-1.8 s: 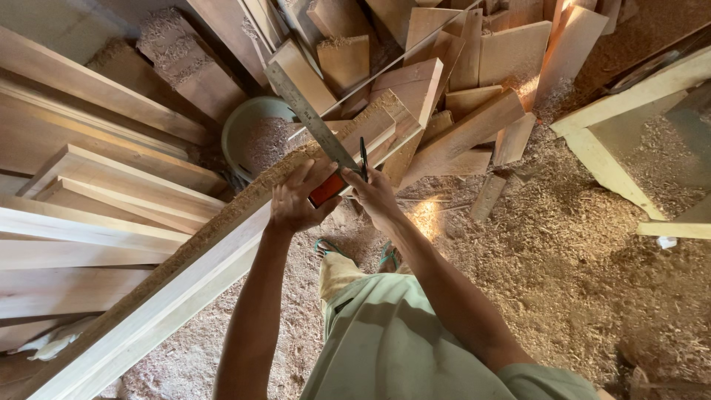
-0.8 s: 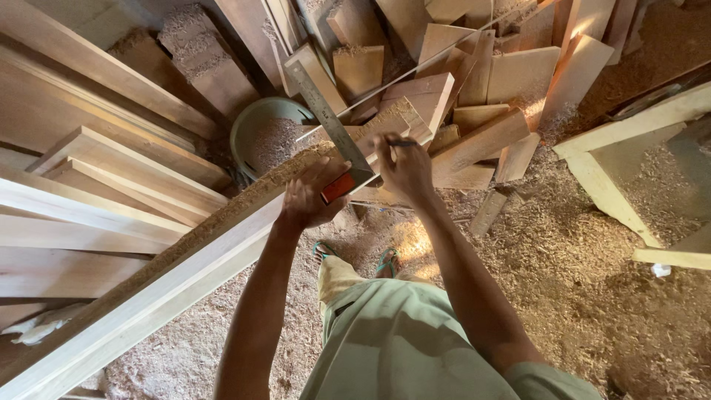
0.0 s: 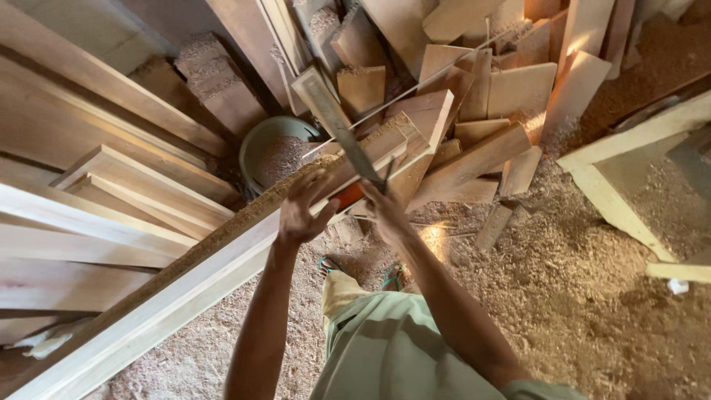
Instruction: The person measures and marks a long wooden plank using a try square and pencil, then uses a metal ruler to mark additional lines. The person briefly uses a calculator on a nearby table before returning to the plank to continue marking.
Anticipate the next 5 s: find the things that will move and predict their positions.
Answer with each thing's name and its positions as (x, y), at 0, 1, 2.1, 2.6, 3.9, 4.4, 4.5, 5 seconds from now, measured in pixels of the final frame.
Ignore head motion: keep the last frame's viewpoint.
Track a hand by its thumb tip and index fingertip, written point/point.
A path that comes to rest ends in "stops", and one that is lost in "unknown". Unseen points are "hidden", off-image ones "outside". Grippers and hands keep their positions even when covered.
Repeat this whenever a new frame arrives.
steel try square with orange handle: (345, 139) (257, 226) (126, 345) outside (25, 393) (33, 380) (35, 378) (26, 377)
black pencil: (388, 176) (314, 252) (171, 384) outside outside outside outside outside
long narrow wooden plank: (244, 241) (244, 241) (244, 241) (231, 251) (184, 274) (156, 287) (150, 290) (117, 314)
left hand: (339, 203)/(328, 176) (252, 307)/(255, 306) (59, 376)/(42, 365) (89, 366)/(59, 346) (74, 350)/(64, 326) (69, 350)/(60, 332) (69, 352)/(58, 333) (71, 359)/(54, 344)
right hand: (367, 182)/(360, 185) (297, 268)/(299, 270) (152, 396)/(157, 393) outside outside outside outside outside

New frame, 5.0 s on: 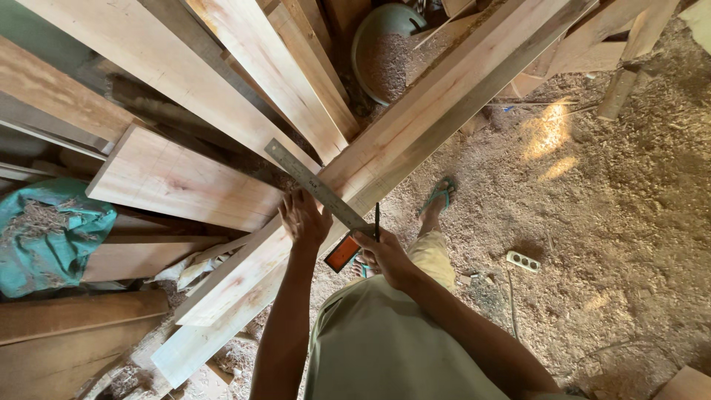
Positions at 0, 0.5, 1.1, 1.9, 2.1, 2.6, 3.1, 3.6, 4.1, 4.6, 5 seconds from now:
steel try square with orange handle: (328, 197) (337, 194) (323, 180) (322, 180) (323, 179) (323, 179) (321, 179) (321, 176) (336, 166) (354, 153) (353, 153)
black pencil: (377, 221) (378, 215) (362, 201) (361, 202) (362, 201) (361, 200) (371, 183) (371, 196) (383, 190) (395, 176) (395, 175)
long narrow wooden plank: (361, 156) (372, 170) (379, 163) stops
left hand: (330, 202)/(308, 190) (324, 231)/(317, 199) (336, 241)/(338, 205) (337, 240)/(337, 204) (337, 240)/(336, 205) (336, 239)/(336, 204) (337, 238)/(336, 206) (336, 238)/(335, 204) (352, 226)/(351, 191) (367, 213)/(368, 177) (365, 215)/(367, 178)
right hand: (356, 234)/(353, 236) (359, 225)/(357, 229) (342, 210)/(339, 214) (341, 210)/(341, 215) (342, 210)/(341, 215) (341, 210)/(341, 214) (353, 180)/(350, 190) (355, 191)/(353, 196) (365, 197)/(363, 200) (374, 183)/(374, 188) (373, 184)/(373, 190)

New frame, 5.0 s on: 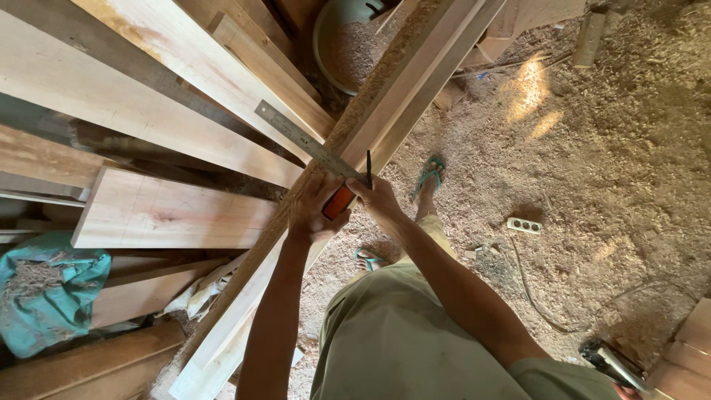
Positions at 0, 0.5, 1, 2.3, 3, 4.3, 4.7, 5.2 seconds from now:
steel try square with orange handle: (322, 154) (320, 153) (317, 150) (324, 156) (387, 203) (422, 319) (411, 325) (391, 340)
black pencil: (369, 169) (368, 169) (364, 155) (366, 170) (430, 244) (466, 349) (454, 347) (434, 354)
left hand: (346, 214)/(340, 178) (347, 215)/(340, 178) (347, 214)/(340, 180) (352, 216)/(342, 178) (270, 293)/(235, 286) (331, 391)/(333, 390) (347, 384)/(350, 380) outside
right hand: (349, 181)/(350, 188) (351, 181)/(350, 187) (348, 155)/(346, 155) (355, 180)/(358, 182) (413, 246)/(415, 250) (446, 352)/(450, 351) (433, 352)/(436, 352) (417, 363)/(419, 364)

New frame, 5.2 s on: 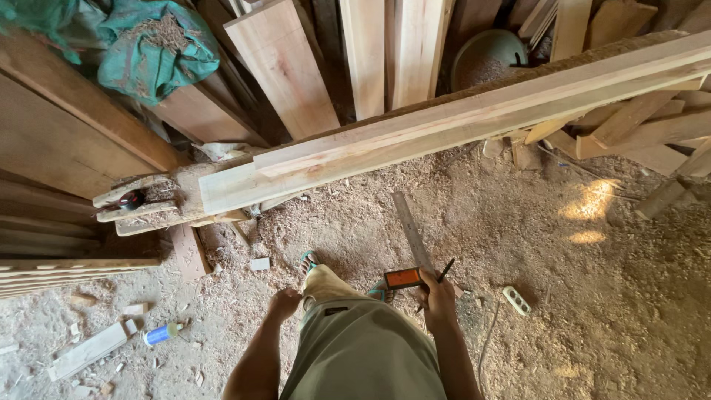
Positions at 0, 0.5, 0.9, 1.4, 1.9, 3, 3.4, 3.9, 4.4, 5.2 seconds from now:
steel try square with orange handle: (416, 244) (415, 244) (417, 245) (416, 244) (420, 252) (453, 240) (442, 239) (397, 211) (356, 174) (394, 163)
black pencil: (442, 274) (431, 268) (433, 269) (430, 269) (433, 278) (462, 279) (482, 287) (463, 235) (500, 133) (447, 135)
left hand: (304, 288)/(302, 292) (305, 271)/(304, 269) (304, 270)/(303, 266) (351, 300)/(362, 297) (350, 283)/(347, 278) (397, 271)/(404, 260) (442, 311)/(442, 290) (447, 246)/(443, 245) (402, 139)/(407, 149) (405, 152)/(400, 150)
right hand: (424, 273)/(423, 277) (413, 266)/(414, 269) (415, 265)/(418, 269) (411, 265)/(413, 266) (414, 272)/(416, 275) (441, 273)/(444, 273) (460, 284)/(456, 284) (443, 237)/(445, 225) (489, 128)/(489, 126) (450, 135)/(443, 135)

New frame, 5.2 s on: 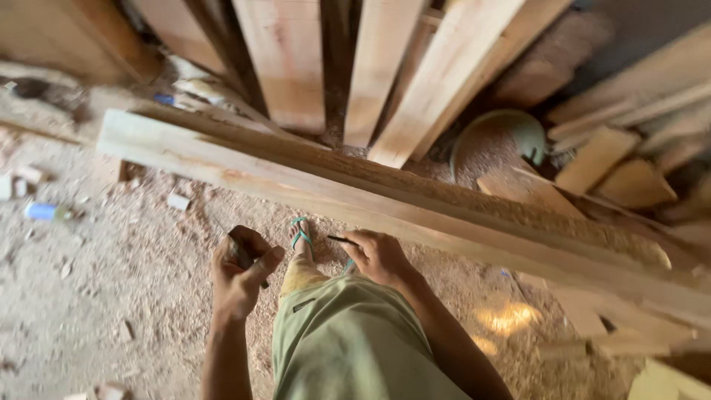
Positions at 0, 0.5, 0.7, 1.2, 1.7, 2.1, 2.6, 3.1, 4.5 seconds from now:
steel try square with orange handle: (244, 258) (248, 155) (234, 133) (194, 121) (191, 119) (193, 118) (187, 118) (188, 132) (67, 391)
black pencil: (345, 241) (318, 187) (283, 169) (257, 156) (252, 156) (258, 156) (219, 111) (157, 103) (163, 350)
left hand: (267, 250)/(265, 244) (244, 199)/(247, 192) (231, 178)/(233, 176) (193, 158)/(205, 161) (195, 156)/(205, 156) (198, 157)/(210, 158) (189, 153)/(196, 159) (191, 155)/(192, 162) (81, 390)/(69, 363)
right hand: (347, 244)/(342, 237) (310, 195)/(309, 194) (273, 174)/(276, 176) (255, 163)/(260, 155) (253, 163)/(255, 154) (260, 163)/(264, 158) (205, 117)/(218, 120) (139, 112)/(158, 118) (163, 362)/(174, 351)

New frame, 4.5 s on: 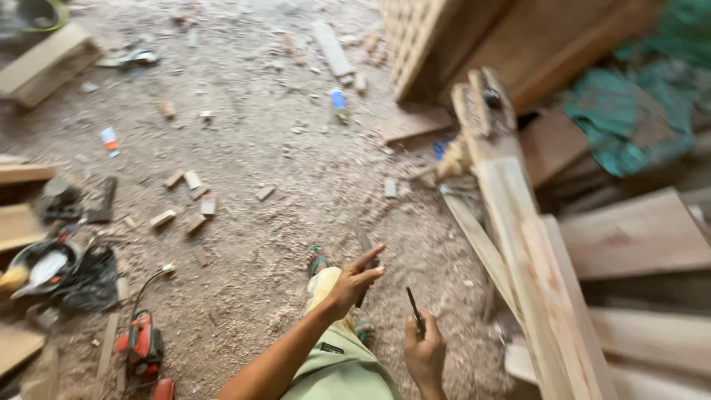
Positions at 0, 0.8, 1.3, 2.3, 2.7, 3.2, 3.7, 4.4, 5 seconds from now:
steel try square with orange handle: (366, 258) (89, 207) outside outside outside outside outside outside outside
black pencil: (414, 310) (89, 160) (31, 32) outside outside outside outside outside outside
left hand: (381, 274)/(383, 247) (115, 192)/(106, 183) (94, 168)/(101, 176) outside outside outside outside outside outside
right hand: (411, 318)/(414, 317) (101, 162)/(95, 158) (35, 24)/(39, 30) outside outside outside outside outside outside

